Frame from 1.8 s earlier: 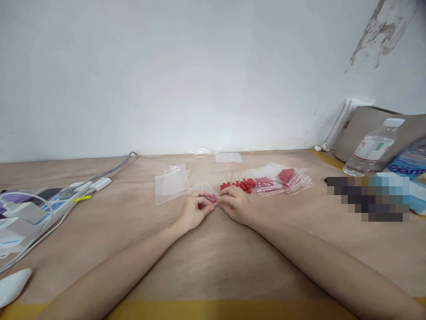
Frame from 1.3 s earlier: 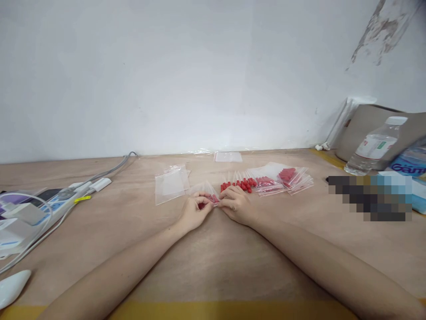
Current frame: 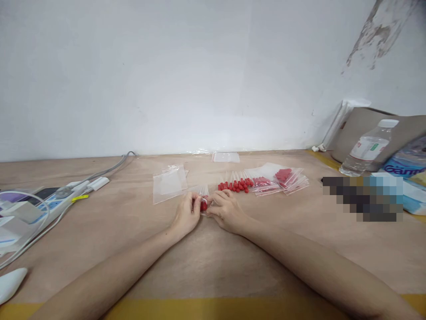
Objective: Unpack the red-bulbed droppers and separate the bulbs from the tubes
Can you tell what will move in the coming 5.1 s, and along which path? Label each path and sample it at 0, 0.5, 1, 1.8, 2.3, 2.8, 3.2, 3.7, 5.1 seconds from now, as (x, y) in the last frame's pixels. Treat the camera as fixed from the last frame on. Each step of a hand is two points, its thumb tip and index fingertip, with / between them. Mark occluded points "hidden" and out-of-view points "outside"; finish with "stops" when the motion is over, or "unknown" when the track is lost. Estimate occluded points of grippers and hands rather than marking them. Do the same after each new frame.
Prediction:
clear zip bag: (202, 199) (216, 211) (216, 219) (214, 216) (213, 213) (210, 211) (209, 211) (207, 211) (209, 215)
bunch of red-bulbed droppers: hidden hidden hidden (219, 206) (227, 200) (237, 172) (228, 182) hidden hidden
bunch of red-bulbed droppers: hidden hidden hidden (218, 216) (216, 215) (212, 211) (212, 211) (212, 210) (228, 203)
left hand: (200, 198)/(201, 203) (211, 219)/(219, 203) (214, 220)/(220, 204) (213, 215)/(215, 200) (211, 215)/(212, 198) (208, 213)/(208, 196) (208, 213)/(208, 197) (208, 212)/(209, 198) (208, 217)/(210, 197)
right hand: (209, 211)/(208, 216) (233, 208)/(234, 210) (226, 214)/(224, 207) (226, 208)/(219, 205) (232, 202)/(229, 199) (240, 175)/(236, 172) (231, 187)/(229, 188) (223, 220)/(217, 207) (234, 201)/(232, 197)

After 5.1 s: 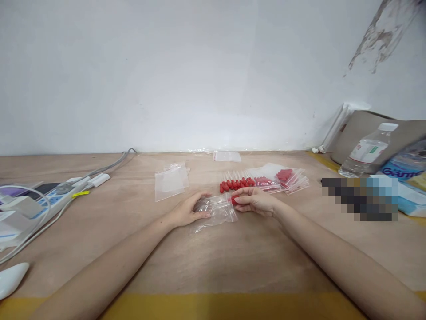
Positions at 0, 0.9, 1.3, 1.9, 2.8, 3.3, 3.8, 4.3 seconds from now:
clear zip bag: (212, 212) (206, 219) (205, 225) (176, 181) (169, 179) stops
clear zip bag: hidden hidden hidden hidden (287, 177) (234, 186) (216, 216) (208, 227)
bunch of red-bulbed droppers: (230, 202) (235, 181) (236, 180) hidden hidden hidden hidden hidden
left hand: (211, 215)/(212, 195) (218, 225)/(227, 208) (208, 212)/(202, 208) (191, 188)/(188, 179) (184, 186)/(186, 179) (200, 186)/(202, 174) (220, 222)/(227, 199) (221, 210)/(228, 211)
right hand: (236, 200)/(234, 196) (235, 188)/(233, 175) (236, 184)/(234, 183) (256, 174)/(256, 173) (281, 172)/(278, 174) (247, 175)/(248, 181) (224, 210)/(228, 214) (221, 217)/(229, 218)

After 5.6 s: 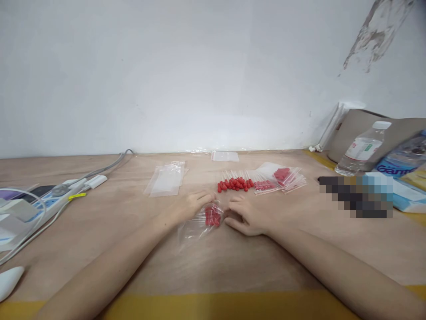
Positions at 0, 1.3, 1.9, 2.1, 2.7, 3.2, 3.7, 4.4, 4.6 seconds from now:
clear zip bag: (202, 223) (214, 211) (214, 208) (214, 210) (215, 206) (212, 206) (212, 212) stops
bunch of red-bulbed droppers: hidden hidden (221, 207) (222, 210) (227, 203) (266, 163) (249, 180) hidden hidden
left hand: (208, 203)/(217, 203) (218, 219)/(220, 199) (216, 215)/(219, 197) (215, 213)/(218, 197) (217, 214)/(218, 197) (213, 214)/(214, 197) (212, 224)/(219, 202) (214, 214)/(220, 199) (215, 216)/(221, 197)
right hand: (227, 218)/(227, 219) (221, 221)/(217, 210) (223, 220)/(217, 203) (223, 223)/(216, 212) (225, 209)/(221, 201) (272, 164)/(272, 162) (250, 180)/(248, 181) (220, 215)/(217, 210) (218, 215)/(219, 211)

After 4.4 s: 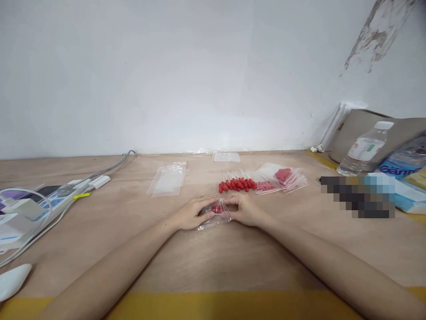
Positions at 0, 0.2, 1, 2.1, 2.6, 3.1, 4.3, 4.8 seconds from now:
clear zip bag: (212, 214) (212, 214) (212, 214) (149, 185) (167, 182) stops
clear zip bag: hidden hidden hidden hidden (283, 178) (257, 163) (209, 225) (207, 228)
bunch of red-bulbed droppers: (214, 211) (215, 211) (242, 195) (234, 180) hidden hidden hidden hidden
left hand: (215, 214)/(221, 199) (216, 216)/(222, 197) (210, 228)/(216, 200) (162, 172)/(157, 173) (179, 185)/(174, 178) (182, 175)/(182, 172) (223, 214)/(230, 212) (219, 210)/(224, 213)
right hand: (220, 215)/(218, 210) (219, 215)/(220, 211) (251, 194)/(247, 190) (236, 176)/(236, 176) (284, 171)/(294, 166) (275, 149)/(284, 138) (220, 217)/(230, 203) (224, 214)/(230, 205)

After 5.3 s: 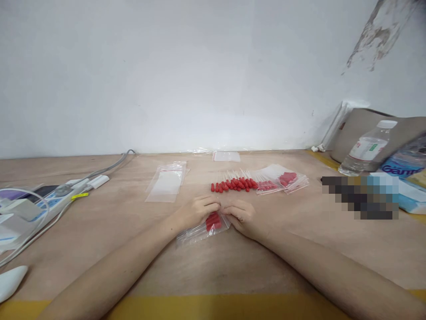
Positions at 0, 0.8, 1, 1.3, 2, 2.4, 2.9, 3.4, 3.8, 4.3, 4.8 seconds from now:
clear zip bag: (204, 229) (205, 236) (205, 237) (205, 238) (207, 226) (210, 227) (214, 215) (215, 211) (214, 212) (213, 210) (213, 209)
left hand: (215, 209)/(219, 213) (215, 210)/(224, 210) (217, 213)/(226, 212) (216, 213)/(221, 215) (209, 203)/(215, 206) (223, 236)/(221, 198) (217, 228)/(221, 194) (218, 226)/(217, 197) (217, 223)/(216, 202) (216, 221)/(216, 198) (216, 221)/(216, 198)
right hand: (225, 214)/(219, 217) (227, 213)/(224, 215) (227, 213)/(225, 216) (227, 214)/(224, 216) (231, 208)/(228, 212) (236, 216)/(225, 218) (226, 211)/(222, 211) (222, 214)/(221, 207) (223, 213)/(227, 209) (225, 216)/(219, 203) (225, 217)/(223, 208)

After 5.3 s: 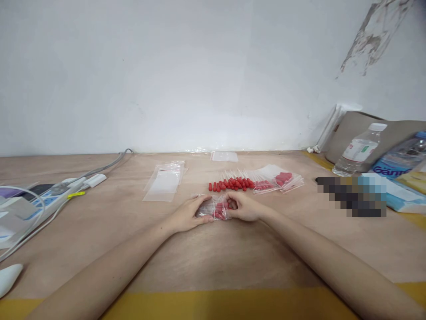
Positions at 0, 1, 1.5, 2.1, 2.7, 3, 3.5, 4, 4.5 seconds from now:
clear zip bag: (210, 208) (209, 208) (209, 208) (210, 208) (210, 209) (210, 208) (206, 214) (205, 216) (170, 184)
bunch of red-bulbed droppers: (222, 204) (232, 170) (205, 182) stops
bunch of red-bulbed droppers: (216, 213) (216, 210) (216, 210) (216, 210) (217, 210) (228, 204) (237, 163) (214, 183) (216, 183)
left hand: (214, 219)/(214, 197) (211, 184)/(212, 188) (205, 172)/(205, 174) (203, 179)/(200, 180) (212, 216)/(220, 202) (210, 216)/(218, 201) (211, 225)/(219, 209) (200, 206)/(197, 198) (168, 175)/(164, 173)
right hand: (223, 216)/(224, 207) (235, 173)/(231, 169) (211, 185)/(210, 180) (232, 206)/(231, 206) (223, 214)/(224, 211) (231, 210)/(231, 202) (244, 160)/(242, 155) (212, 186)/(207, 185) (274, 176)/(273, 174)

